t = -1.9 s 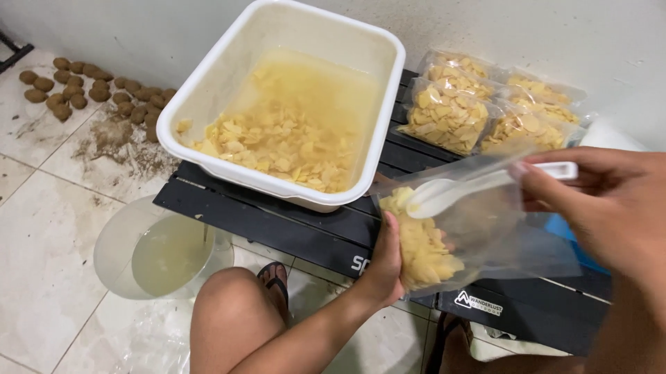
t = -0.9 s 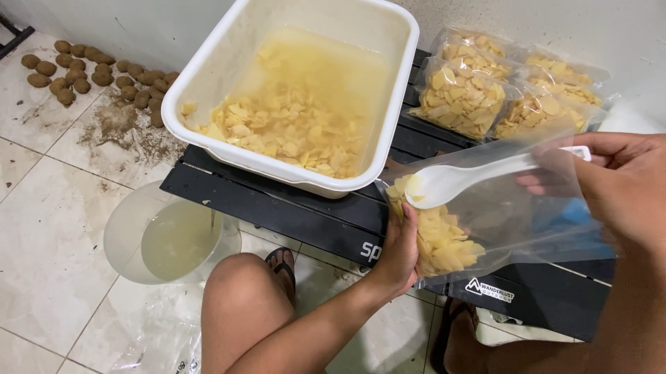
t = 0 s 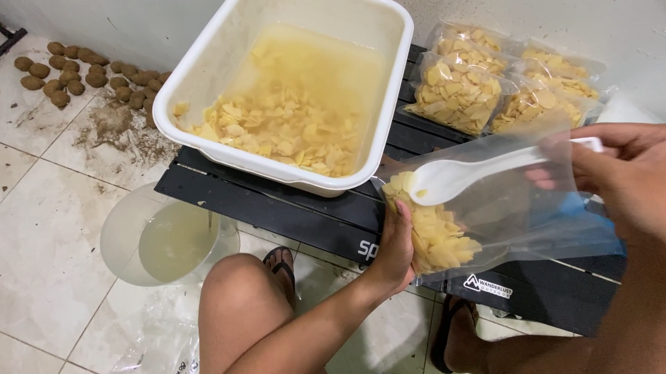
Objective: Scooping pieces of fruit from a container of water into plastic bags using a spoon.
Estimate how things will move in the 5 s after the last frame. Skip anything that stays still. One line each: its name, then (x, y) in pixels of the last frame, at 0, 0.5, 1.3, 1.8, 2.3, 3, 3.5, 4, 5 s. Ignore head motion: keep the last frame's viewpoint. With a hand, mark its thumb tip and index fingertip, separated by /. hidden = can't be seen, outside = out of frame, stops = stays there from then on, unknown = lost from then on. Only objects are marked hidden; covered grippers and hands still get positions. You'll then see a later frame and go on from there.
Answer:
white plastic spoon: (489, 167) (484, 168) (506, 172) (509, 170) (541, 190) (535, 193) hidden hidden (272, 93)
clear plastic bag partly filled with slices: (479, 212) (479, 210) (473, 210) (473, 210) (485, 215) (489, 215) (471, 210) (487, 234) (458, 215)
left hand: (399, 201)/(428, 183) (396, 200)/(427, 188) (395, 198)/(428, 184) (393, 199)/(433, 190) (396, 201)/(437, 194) (405, 201)/(438, 199) (384, 192)/(431, 198) (408, 199)/(452, 212) (414, 220)/(452, 221)
right hand: (558, 140)/(557, 140) (558, 145)/(553, 144) (568, 151)/(573, 146) (570, 145)/(566, 145) (608, 170)/(584, 166) (602, 170)/(580, 166) unknown

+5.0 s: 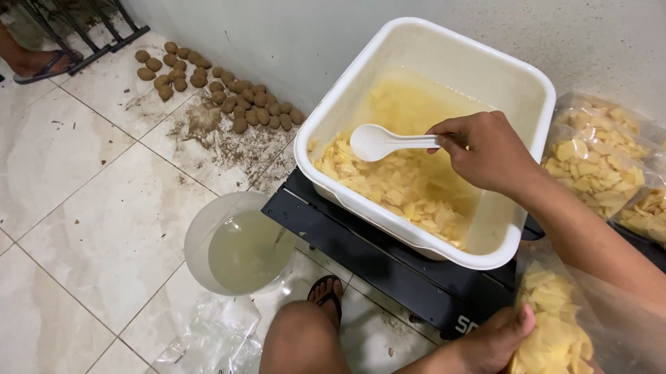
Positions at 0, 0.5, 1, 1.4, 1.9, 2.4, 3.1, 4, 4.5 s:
white plastic spoon: (395, 142) (384, 145) (391, 161) (382, 160) (410, 159) (465, 153) (442, 194) (491, 220) (490, 218)
clear plastic bag partly filled with slices: (583, 317) (590, 317) (592, 320) (592, 324) (593, 327) (597, 331) (598, 336) stops
spoonful of yellow fruit slices: hidden hidden hidden hidden (371, 164) (434, 163) (409, 203) (443, 226) (443, 222)
left hand: (529, 310)/(566, 317) (539, 315)/(576, 313) (545, 318)/(580, 315) (550, 324)/(579, 317) (559, 334)/(588, 323) (563, 340)/(591, 334) (561, 343)/(590, 334) (563, 353)/(590, 342) (560, 351)/(592, 349)
right hand: (448, 141)/(432, 138) (438, 149)/(411, 146) (437, 159)/(412, 158) (422, 154)/(403, 163) (460, 159)/(441, 156) (537, 151)/(512, 138) (504, 185)/(480, 183) (566, 219)/(537, 207) (560, 226)/(537, 212)

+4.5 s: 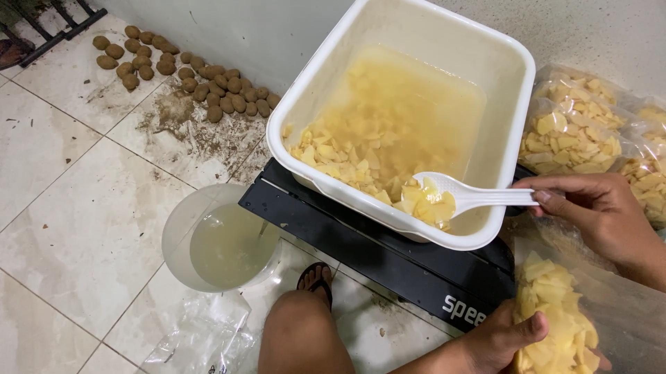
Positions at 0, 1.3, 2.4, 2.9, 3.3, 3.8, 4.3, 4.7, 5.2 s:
white plastic spoon: (475, 196) (488, 225) (487, 225) (491, 227) (482, 212) (477, 200) (481, 196) (497, 200) (501, 203)
spoonful of yellow fruit slices: (428, 203) (431, 215) (430, 216) (431, 217) (428, 208) (425, 202) (429, 190) (453, 203) (456, 215)
right hand: (543, 200)/(521, 188) (561, 239)/(526, 222) (561, 240)/(527, 226) (563, 244)/(527, 229) (559, 214)/(527, 208) (548, 197)/(515, 197) (554, 202)/(524, 194) (570, 190)/(538, 188) (573, 182)/(548, 183)

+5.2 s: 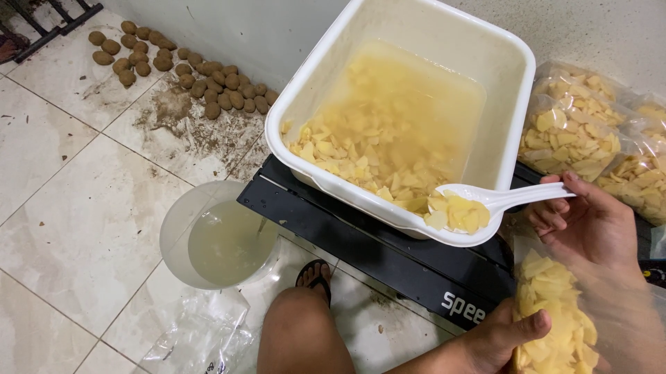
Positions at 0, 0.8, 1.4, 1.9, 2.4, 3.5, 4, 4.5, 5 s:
white plastic spoon: (503, 199) (509, 187) (478, 193) (477, 195) (479, 197) outside outside outside outside
clear plastic bag partly filled with slices: (580, 309) (579, 310) (579, 312) (578, 311) (580, 311) (593, 280) (574, 279) (601, 308) (588, 302)
spoonful of yellow fruit slices: (457, 212) (463, 194) (423, 200) (421, 200) (422, 201) outside outside outside (618, 299)
left hand: (547, 322)/(566, 314) (546, 321)/(565, 313) (545, 319)/(566, 310) (545, 319)/(564, 314) (546, 319)/(564, 312) (502, 260)/(513, 257) (509, 274)/(522, 251) (511, 267)/(547, 270) (486, 251)/(534, 261)
right hand: (574, 178)/(550, 180) (582, 174)/(560, 172) (546, 181)/(523, 181) (550, 186)/(525, 185) (550, 191)/(527, 188) outside outside outside outside

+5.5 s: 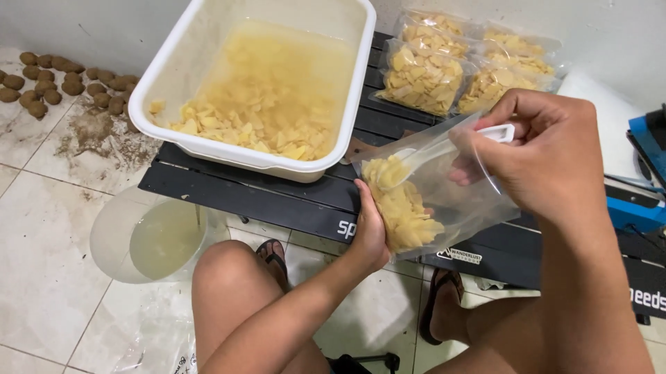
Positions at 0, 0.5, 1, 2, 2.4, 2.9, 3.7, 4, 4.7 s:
white plastic spoon: (439, 151) (448, 151) (439, 148) (457, 152) stops
left hand: (355, 182)/(405, 181) (354, 180)/(402, 173) (370, 181)/(397, 173) (364, 182)/(397, 173) stops
right hand: (459, 137)/(477, 144) (475, 137)/(489, 141) (463, 132)/(481, 140) (482, 137)/(500, 145) (476, 141)/(491, 146) (481, 145)/(495, 148) stops

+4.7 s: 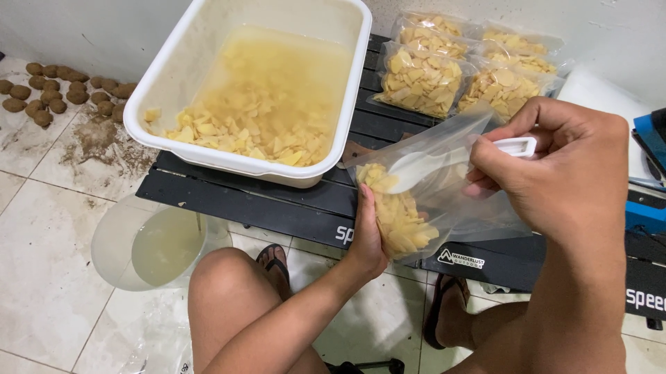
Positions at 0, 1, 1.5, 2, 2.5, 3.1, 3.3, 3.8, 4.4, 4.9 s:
white plastic spoon: (450, 159) (467, 161) (448, 159) (467, 161) (441, 159) (439, 160) (464, 157) (469, 158) (451, 165) (452, 171)
clear plastic bag partly filled with slices: (435, 191) (439, 192) (430, 190) (438, 192) (432, 193) (433, 193) (437, 193) (438, 192) (435, 195) (414, 194)
left hand: (360, 187)/(394, 177) (359, 187)/(396, 179) (359, 187)/(397, 176) (362, 188)/(394, 179) (365, 189)/(392, 178) (364, 190)/(393, 178) (362, 189)/(394, 178) (360, 189)/(396, 178) (361, 189)/(391, 177) (352, 189)/(412, 175)
right hand: (477, 145)/(492, 155) (498, 136)/(519, 149) (466, 145)/(485, 155) (493, 138)/(518, 152) (473, 149)/(488, 157) (471, 145)/(489, 156) (497, 136)/(516, 147) (502, 141)/(521, 152) (474, 148)/(489, 149) (471, 169)/(482, 164)

